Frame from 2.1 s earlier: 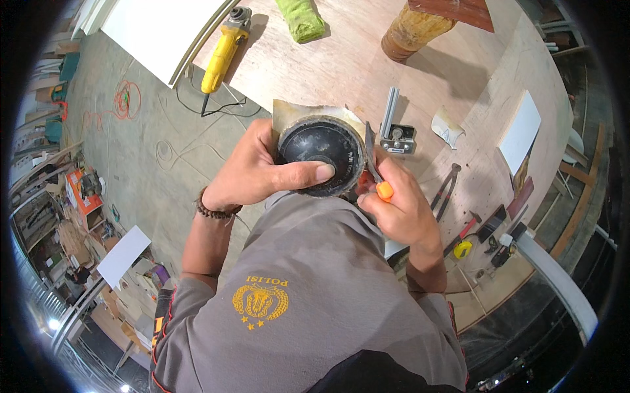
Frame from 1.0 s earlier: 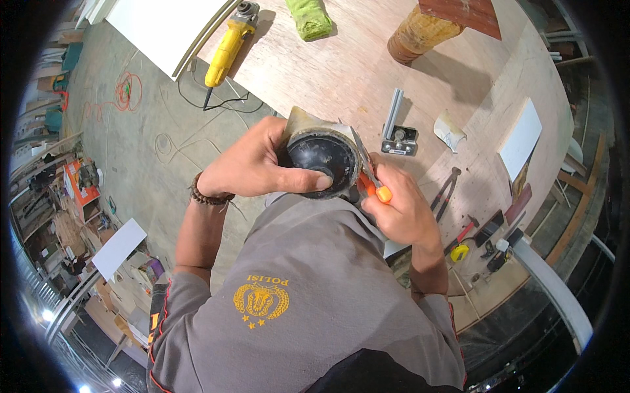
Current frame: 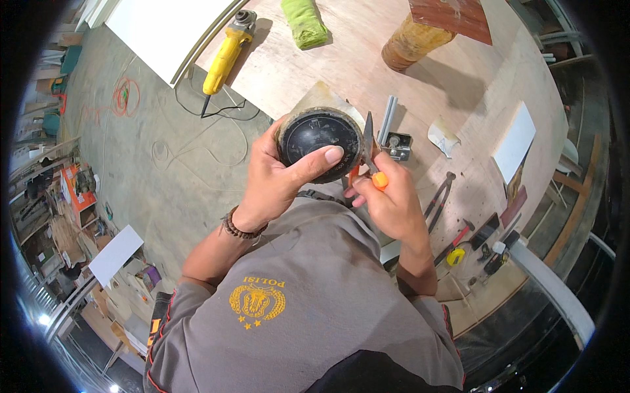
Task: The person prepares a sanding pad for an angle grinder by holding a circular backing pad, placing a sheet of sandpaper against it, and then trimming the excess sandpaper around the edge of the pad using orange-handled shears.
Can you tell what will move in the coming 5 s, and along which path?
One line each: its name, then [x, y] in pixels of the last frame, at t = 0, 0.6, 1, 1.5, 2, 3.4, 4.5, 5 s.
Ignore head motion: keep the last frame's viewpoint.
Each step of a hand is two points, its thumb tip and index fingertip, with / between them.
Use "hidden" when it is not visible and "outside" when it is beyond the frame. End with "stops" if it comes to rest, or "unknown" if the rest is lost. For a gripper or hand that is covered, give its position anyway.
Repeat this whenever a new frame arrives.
round black backing pad with red sandpaper: [321, 144] [324, 153] [324, 156] [324, 159] [323, 159] [320, 161] [329, 144] [333, 146]
orange-handled shears: [366, 157] [369, 166] [371, 169] [371, 171] [369, 168] [365, 169] [372, 160] [375, 162]
sandpaper offcut with pale backing: [328, 96] [338, 107] [341, 111] [346, 117] [357, 128] [368, 144] [389, 129] [393, 137]
left hand: [336, 154]/[326, 122] [339, 167]/[330, 129] [340, 172]/[332, 133] [339, 178]/[333, 136] [338, 184]/[336, 140] [333, 185]/[335, 146] [343, 157]/[336, 125] [349, 161]/[342, 127]
right hand: [359, 182]/[357, 172] [362, 184]/[359, 164] [363, 192]/[357, 170] [363, 193]/[361, 179] [364, 188]/[358, 158] [361, 192]/[361, 179] [362, 183]/[364, 173] [364, 185]/[367, 174]

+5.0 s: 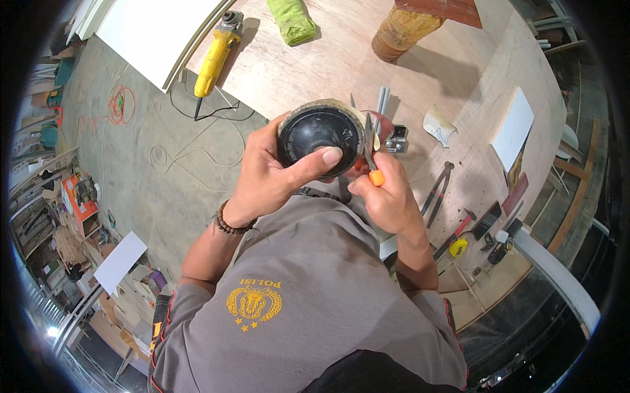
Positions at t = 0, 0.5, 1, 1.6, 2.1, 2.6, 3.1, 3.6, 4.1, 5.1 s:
round black backing pad with red sandpaper: [320, 140] [320, 145] [318, 150] [316, 151] [315, 151] [318, 146] [319, 152] [313, 157] [313, 159] [326, 142]
sandpaper offcut with pale backing: [381, 127] [393, 127] [394, 131] [392, 135] [389, 139] [385, 148] [390, 155] [389, 162] [391, 162] [399, 148]
left hand: [337, 154]/[329, 121] [334, 161]/[329, 130] [331, 168]/[326, 133] [327, 174]/[327, 136] [325, 175]/[324, 137] [329, 168]/[328, 132] [330, 178]/[328, 139] [322, 183]/[320, 144] [322, 189]/[323, 147] [341, 154]/[327, 129]

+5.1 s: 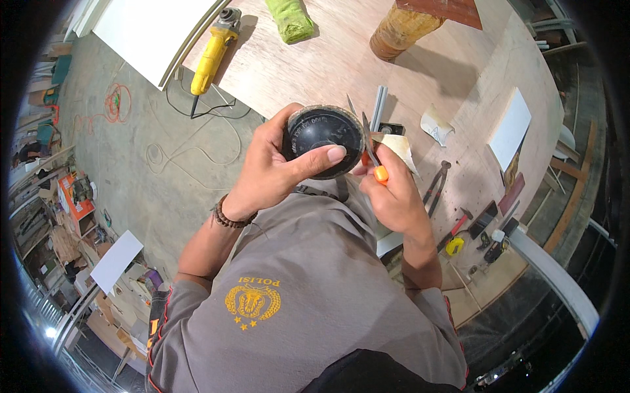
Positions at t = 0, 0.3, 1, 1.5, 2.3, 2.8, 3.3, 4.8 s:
round black backing pad with red sandpaper: [324, 141] [323, 147] [318, 153] [316, 156] [315, 148] [302, 132] [282, 127] [308, 128]
orange-handled shears: [370, 151] [371, 155] [366, 161] [364, 159] [362, 152] [427, 127] [431, 135] [431, 138]
sandpaper offcut with pale backing: [398, 148] [396, 146] [391, 151] [386, 155] [396, 163] hidden hidden hidden
left hand: [340, 153]/[325, 129] [341, 163]/[327, 134] [330, 179]/[325, 145] [329, 180]/[325, 145] [326, 158]/[323, 130] [285, 109]/[321, 104] [278, 106]/[323, 103] [321, 101]/[305, 104]
right hand: [365, 175]/[362, 157] [367, 178]/[364, 162] [362, 184]/[365, 170] [356, 185]/[354, 171] [355, 168]/[345, 134] [434, 121]/[426, 112] [435, 134]/[442, 131] [480, 191]/[481, 188]

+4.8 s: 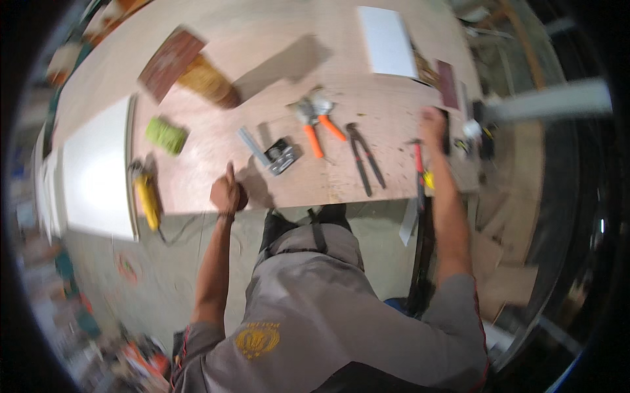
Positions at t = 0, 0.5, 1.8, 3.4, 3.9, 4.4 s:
round black backing pad with red sandpaper: [236, 197] [245, 191] [242, 193] [257, 200] [274, 189] [272, 197]
rectangular wooden sanding block: [447, 84] [450, 82] [462, 71] [295, 283] [287, 250] [258, 239]
left hand: [224, 174]/[223, 183] [256, 193]/[248, 194] [230, 169]/[214, 164] [255, 196]/[260, 190] [279, 185]/[284, 176] [281, 192]/[286, 186]
right hand: [412, 111]/[411, 108] [450, 93]/[459, 91] [458, 83]/[470, 81] [314, 279]/[310, 254] [308, 246]/[292, 229] [266, 234]/[284, 225]

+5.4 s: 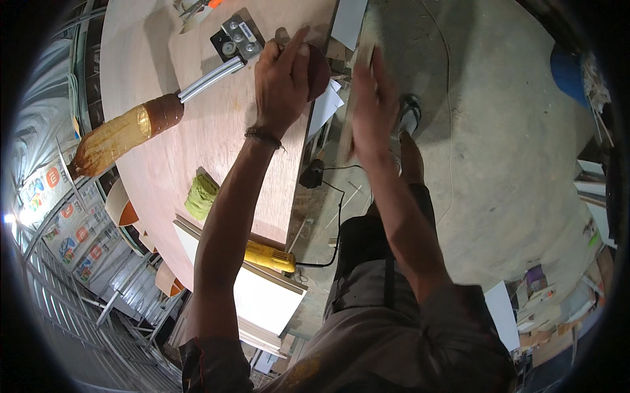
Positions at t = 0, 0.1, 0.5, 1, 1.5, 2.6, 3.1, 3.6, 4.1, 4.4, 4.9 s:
round black backing pad with red sandpaper: [305, 74] [302, 74] [304, 75] [299, 72] [300, 72] [296, 76] [306, 69] [309, 68] [304, 74] [301, 68] [289, 71]
rectangular wooden sanding block: [356, 106] [330, 134] [334, 134] [322, 117] [330, 81] [322, 116] [342, 62] [345, 56] [350, 77] [329, 129] [311, 119]
left hand: [305, 53]/[308, 32] [305, 54]/[306, 33] [305, 54]/[312, 33] [308, 54]/[315, 32] [310, 51]/[319, 28] [314, 66]/[303, 26] [316, 63]/[312, 22] [323, 60]/[323, 19] [314, 68]/[319, 28] [309, 62]/[293, 25] [302, 64]/[291, 25]
right hand: [350, 68]/[358, 51] [329, 98]/[347, 73] [322, 112]/[345, 86] [308, 91]/[345, 69] [325, 46]/[352, 36] [320, 85]/[336, 68] [337, 33]/[355, 22] [340, 22]/[361, 17] [354, 42]/[369, 39] [321, 96]/[344, 75] [311, 84]/[341, 60]

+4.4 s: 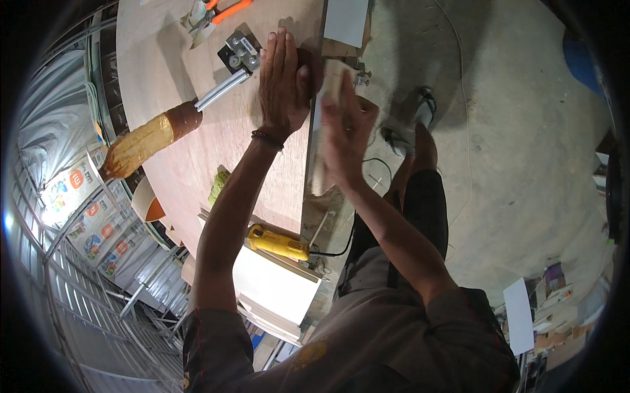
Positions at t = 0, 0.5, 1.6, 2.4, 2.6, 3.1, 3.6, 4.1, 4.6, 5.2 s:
rectangular wooden sanding block: [330, 128] [314, 119] [357, 86] [323, 91] [338, 85] [326, 122] [325, 89] [333, 132] [320, 112] [321, 109]
left hand: [307, 69]/[289, 35] [301, 70]/[288, 36] [306, 69]/[303, 31] [309, 63]/[300, 25] [309, 61]/[295, 24] [306, 66]/[303, 28] [308, 67]/[307, 27] [307, 61]/[291, 26] [311, 66]/[315, 27] [307, 65]/[292, 28]
right hand: [318, 99]/[343, 76] [312, 87]/[338, 64] [355, 57]/[368, 47] [322, 56]/[351, 38] [338, 52]/[360, 42] [317, 86]/[341, 66] [314, 54]/[346, 36] [321, 105]/[348, 81] [317, 77]/[343, 63] [315, 78]/[346, 64]

